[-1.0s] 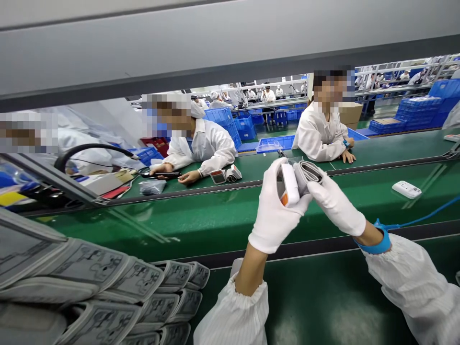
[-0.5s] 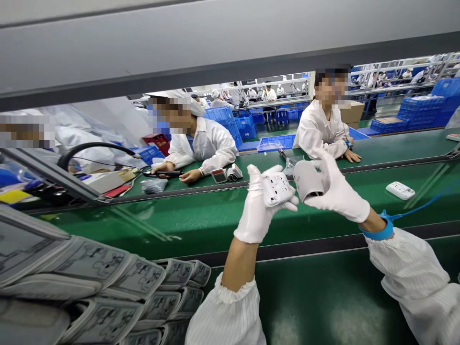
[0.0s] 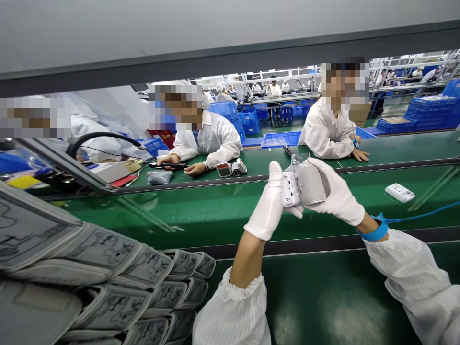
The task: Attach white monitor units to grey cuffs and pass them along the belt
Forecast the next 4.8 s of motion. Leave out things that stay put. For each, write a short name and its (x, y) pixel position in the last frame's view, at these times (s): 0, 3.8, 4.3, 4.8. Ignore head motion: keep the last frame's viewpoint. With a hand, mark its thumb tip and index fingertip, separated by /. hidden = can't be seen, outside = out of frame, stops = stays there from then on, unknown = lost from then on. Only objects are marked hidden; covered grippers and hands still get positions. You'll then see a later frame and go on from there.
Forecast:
white monitor unit: (290, 189) (316, 179) stops
white monitor unit: (400, 193) hidden (241, 198) (265, 186)
grey wrist cuff: hidden hidden (250, 266) (317, 165)
left hand: (279, 155)/(309, 185) (296, 214)/(280, 199) (227, 177)/(237, 176) (271, 164)/(271, 160)

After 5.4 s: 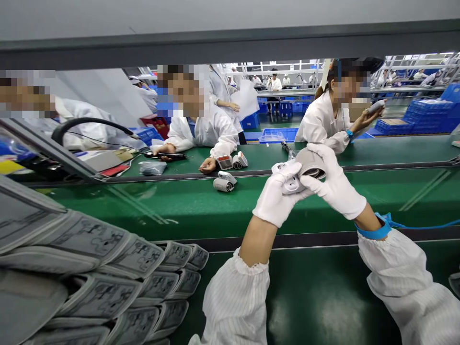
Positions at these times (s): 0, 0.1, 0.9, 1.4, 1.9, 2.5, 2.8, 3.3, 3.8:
white monitor unit: (290, 180) (289, 177) (285, 180) (286, 174) (295, 178) (286, 182) (282, 183) (269, 186) (284, 180)
grey wrist cuff: (310, 166) (311, 170) (306, 167) (308, 179) (314, 173) (306, 177) (302, 178) (298, 180) (298, 177)
left hand: (300, 163)/(301, 161) (305, 170)/(302, 163) (283, 145)/(291, 172) (306, 180)/(297, 161) (314, 185)/(305, 161) (282, 148)/(306, 173) (283, 150)/(301, 176) (274, 147)/(295, 189) (323, 196)/(291, 154)
right hand: (299, 180)/(306, 148) (298, 187)/(303, 154) (300, 185)/(308, 145) (301, 199)/(297, 158) (305, 177)/(298, 169) (294, 204)/(301, 147) (292, 205)/(299, 150) (293, 211)/(302, 148) (291, 201)/(296, 155)

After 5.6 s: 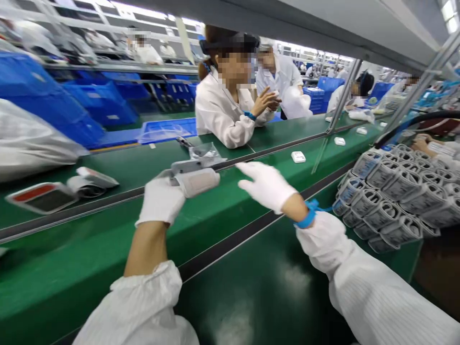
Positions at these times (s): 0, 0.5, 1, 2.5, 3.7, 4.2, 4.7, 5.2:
white monitor unit: (190, 167) outside stops
grey wrist cuff: (198, 182) (26, 248) stops
white monitor unit: (298, 156) (298, 156) (298, 156) (298, 156) (298, 156) (265, 163) (229, 170) (190, 196)
grey wrist cuff: hidden hidden (300, 239) (225, 316) hidden hidden (265, 154) (216, 157)
grey wrist cuff: hidden hidden (323, 248) (229, 267) stops
grey wrist cuff: hidden hidden (343, 252) (258, 245) stops
grey wrist cuff: hidden hidden (239, 241) outside (132, 319) stops

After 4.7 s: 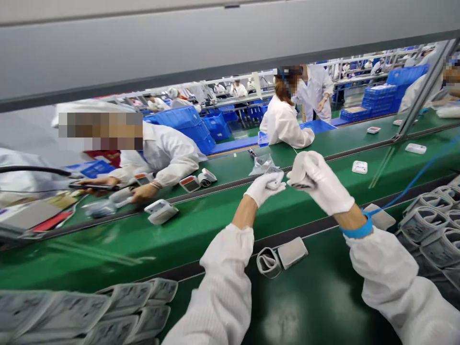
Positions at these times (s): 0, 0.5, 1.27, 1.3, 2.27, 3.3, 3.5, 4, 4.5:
white monitor unit: (274, 183) (238, 204) (226, 201) (225, 201) (230, 206) (233, 193) (242, 183) (229, 184) (231, 183)
grey wrist cuff: (302, 172) (264, 173) (258, 183) (259, 184) (259, 186) (262, 193) (269, 181) (260, 186) (256, 203)
left hand: (278, 174)/(280, 173) (244, 169)/(254, 159) (226, 168)/(264, 182) (225, 168)/(264, 183) (227, 169)/(258, 203) (268, 205)/(245, 159) (267, 194)/(252, 159) (258, 190)/(244, 160) (252, 185)/(255, 176)
right hand: (297, 164)/(300, 160) (254, 182)/(266, 151) (252, 202)/(261, 170) (253, 203)/(261, 169) (255, 209)/(255, 167) (252, 209)/(247, 168) (261, 197)/(261, 160) (257, 198)/(257, 163) (262, 193)/(256, 163)

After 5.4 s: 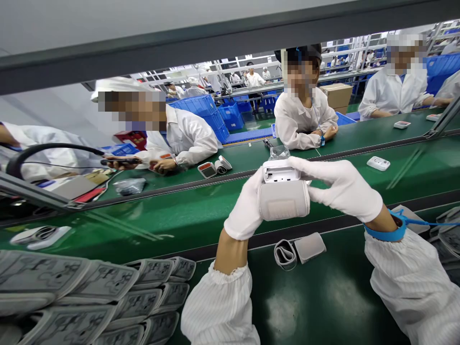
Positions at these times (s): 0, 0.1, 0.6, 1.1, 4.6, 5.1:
white monitor unit: (280, 172) (279, 173) (285, 193) (276, 185) (67, 229) (67, 229)
grey wrist cuff: (283, 199) (281, 202) (289, 230) (284, 222) (58, 223) (58, 223)
white monitor unit: hidden hidden hidden hidden (264, 191) (268, 169)
grey wrist cuff: (285, 254) (285, 254) (285, 254) (285, 254) (282, 166) (302, 163)
left hand: (274, 173)/(284, 164) (274, 174)/(284, 164) (300, 219)/(292, 193) (277, 186)/(273, 185) (259, 166)/(264, 155) (280, 161)/(267, 144)
right hand: (300, 189)/(283, 161) (300, 189)/(284, 163) (299, 208)/(280, 179) unknown

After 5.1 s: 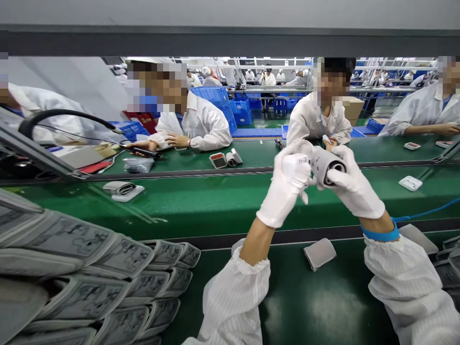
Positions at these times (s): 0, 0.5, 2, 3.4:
white monitor unit: (297, 170) (291, 175) (294, 187) (303, 178)
grey wrist cuff: (328, 169) (325, 172) (311, 185) (304, 199)
left hand: (315, 164)/(297, 146) (276, 147)/(304, 157) (293, 157)/(298, 196) (313, 188)/(310, 177)
right hand: (323, 170)/(322, 148) (320, 187)/(319, 149) (303, 199)/(302, 164) (306, 197)/(301, 163)

